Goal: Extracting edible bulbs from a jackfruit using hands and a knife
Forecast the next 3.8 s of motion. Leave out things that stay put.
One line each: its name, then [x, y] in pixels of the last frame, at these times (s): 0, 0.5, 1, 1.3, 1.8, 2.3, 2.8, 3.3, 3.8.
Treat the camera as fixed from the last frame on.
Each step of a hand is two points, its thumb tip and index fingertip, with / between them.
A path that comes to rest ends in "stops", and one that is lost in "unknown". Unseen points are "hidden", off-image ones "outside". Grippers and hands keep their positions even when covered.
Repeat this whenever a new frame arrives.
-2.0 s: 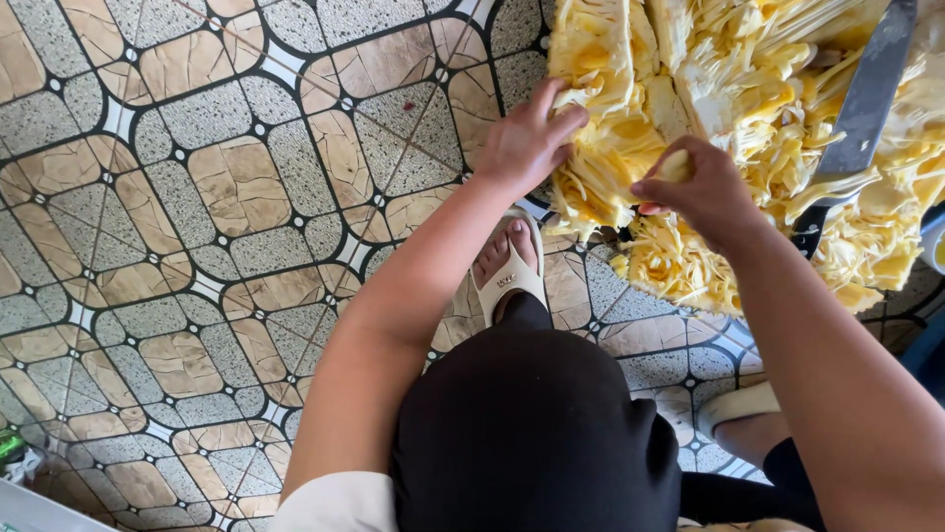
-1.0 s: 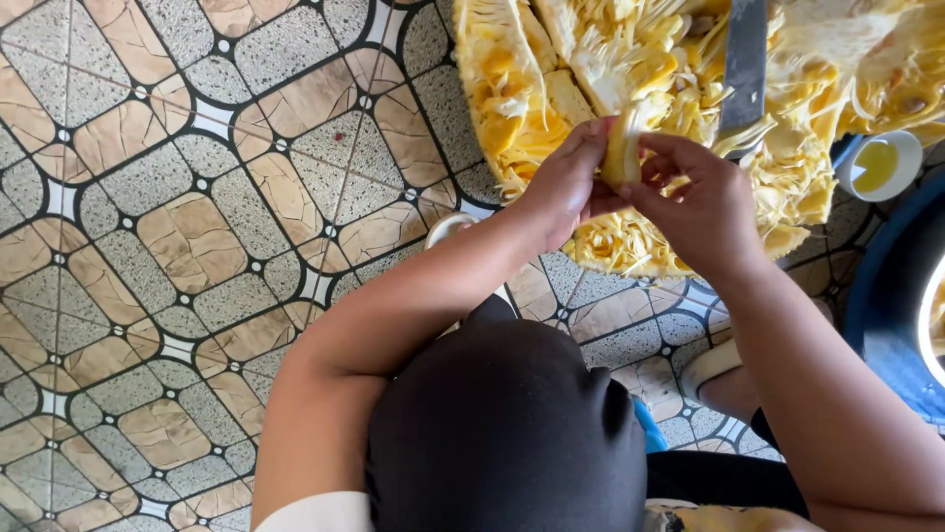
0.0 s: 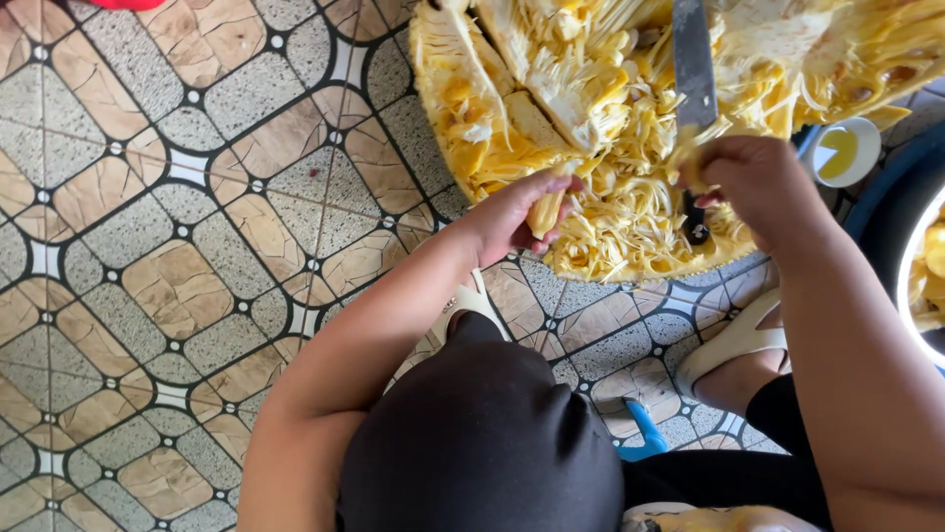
yellow jackfruit bulb: [546, 210] [748, 206] hidden hidden hidden hidden hidden hidden hidden
yellow jackfruit bulb: hidden hidden hidden hidden hidden hidden [496, 161] [538, 193] [626, 172]
left hand: [567, 180]/[581, 193] [580, 171]/[591, 160] [528, 203]/[527, 157] [511, 184]/[522, 167] [488, 187]/[495, 170] [476, 187]/[443, 175] [467, 186]/[445, 178] [471, 194]/[451, 175] [488, 189]/[459, 178]
right hand: [705, 180]/[686, 166] [745, 185]/[761, 177] [690, 154]/[692, 152] [518, 206]/[518, 200] [515, 197]/[516, 162] [505, 175]/[517, 175] [498, 179]/[497, 165] [526, 179]/[530, 173] [623, 183]/[625, 159]

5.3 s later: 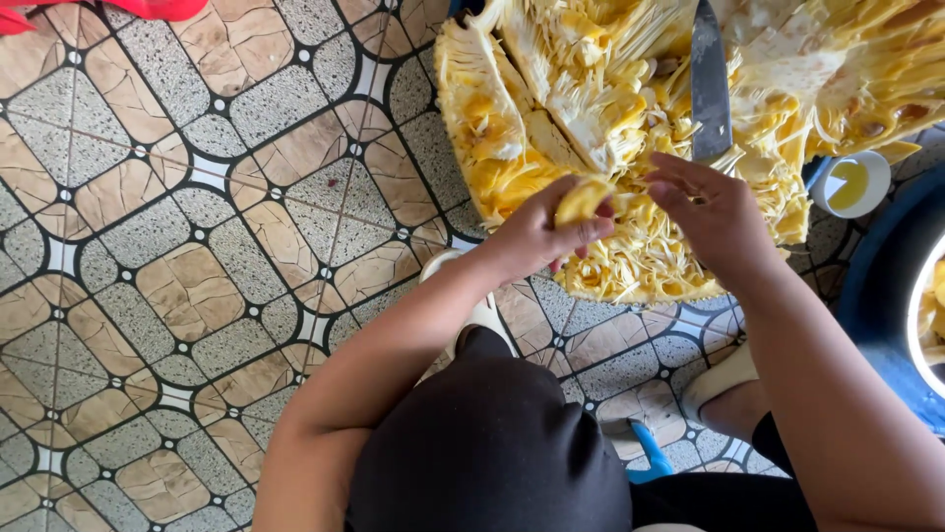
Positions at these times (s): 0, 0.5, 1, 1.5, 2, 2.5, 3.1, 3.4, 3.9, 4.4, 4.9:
yellow jackfruit bulb: [582, 202] [565, 201] [516, 167] [548, 184] [706, 226] hidden hidden hidden hidden hidden hidden
small yellow jackfruit bulb: hidden hidden hidden hidden hidden hidden hidden hidden [490, 165] [501, 187] [518, 206]
left hand: [608, 225]/[605, 200] [596, 208]/[593, 191] [490, 135]/[532, 157] [554, 166]/[559, 182] [622, 238]/[639, 222] [522, 170]/[485, 133] [495, 168]/[488, 140] [465, 129]/[471, 130] [469, 153]/[458, 169] stops
right hand: [652, 190]/[658, 152] [628, 196]/[607, 208] [676, 214]/[682, 177] [587, 226]/[602, 234] [711, 200]/[732, 183] [823, 195]/[842, 167] [499, 165]/[500, 159] [502, 176]/[509, 170] [472, 169]/[491, 163] [490, 197]/[492, 182] [510, 219]/[506, 210]

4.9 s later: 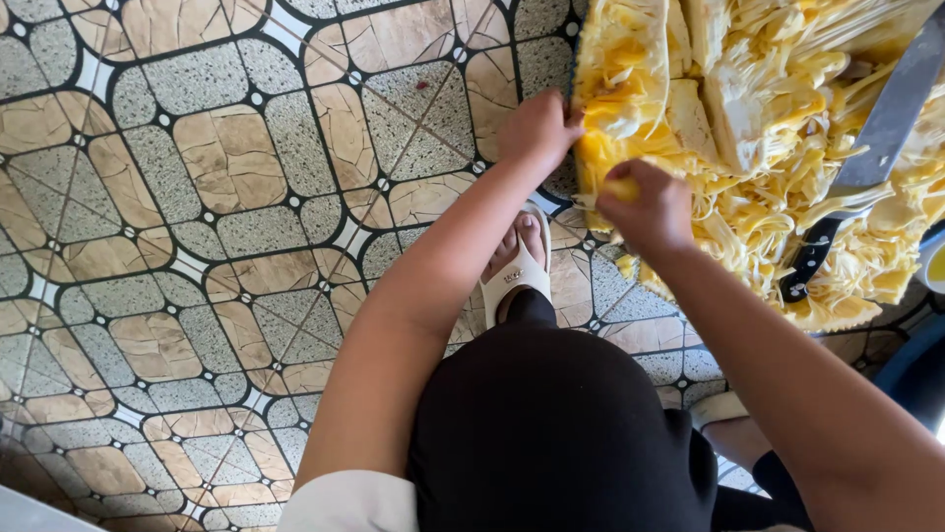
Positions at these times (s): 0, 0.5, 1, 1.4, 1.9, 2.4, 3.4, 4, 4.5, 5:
small yellow jackfruit bulb: [622, 188] [732, 197] [692, 184] [690, 213] hidden hidden hidden hidden hidden hidden
left hand: [586, 119]/[563, 121] [615, 164]/[621, 134] [716, 171]/[696, 171] [732, 201]/[701, 198] [587, 166]/[617, 141] [599, 147]/[570, 145] [562, 148]/[553, 149] [573, 157]/[560, 156] [546, 134]/[550, 127] [556, 142]/[555, 138]
right hand: [607, 199]/[606, 187] [718, 226]/[749, 168] [749, 203]/[760, 178] [751, 230]/[757, 216] outside [911, 262]/outside [572, 174]/[580, 151] [597, 157]/[595, 144] [573, 155]/[586, 140] [570, 167]/[579, 163]

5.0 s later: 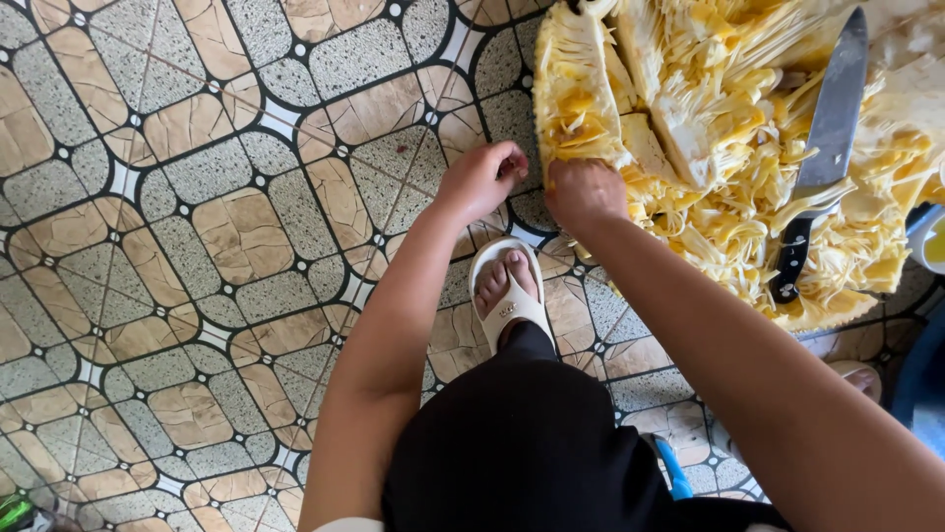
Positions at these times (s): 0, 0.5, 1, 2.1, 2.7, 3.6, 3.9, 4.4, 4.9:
left hand: [527, 176]/[527, 172] [557, 162]/[529, 156] [562, 162]/[529, 152] [554, 161]/[532, 167] [563, 158]/[535, 161] [609, 207]/[619, 197] [605, 200]/[604, 194] [608, 220]/[614, 172] [595, 200]/[601, 189]
right hand: [551, 194]/[560, 189] [554, 199]/[560, 185] [555, 214]/[560, 202] [563, 183]/[563, 178] [582, 207]/[576, 209] [944, 271]/outside [628, 236]/[646, 204] [610, 197]/[614, 189] [632, 209]/[621, 220]

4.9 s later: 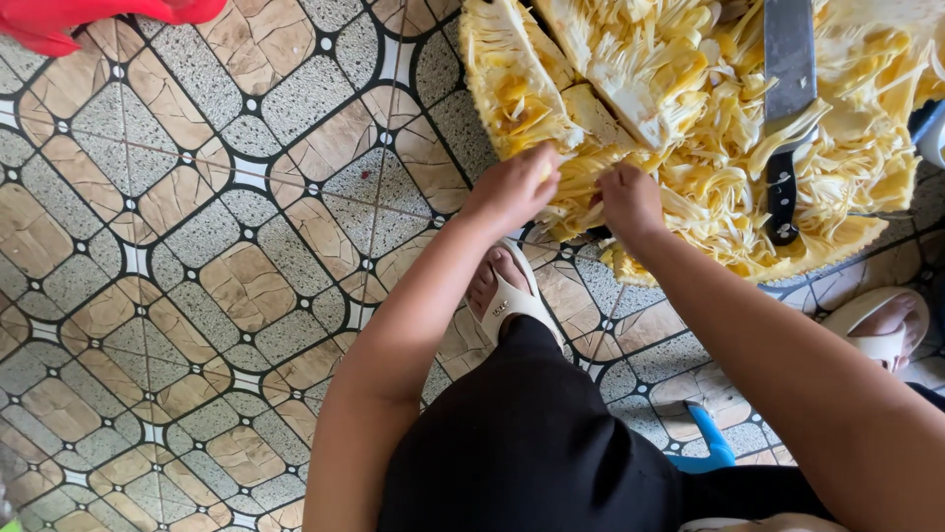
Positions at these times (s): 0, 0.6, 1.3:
left hand: [552, 181]/[556, 169] [526, 180]/[527, 148] [533, 183]/[535, 181]
right hand: [598, 180]/[593, 193] [535, 193]/[533, 169] [603, 162]/[587, 178]

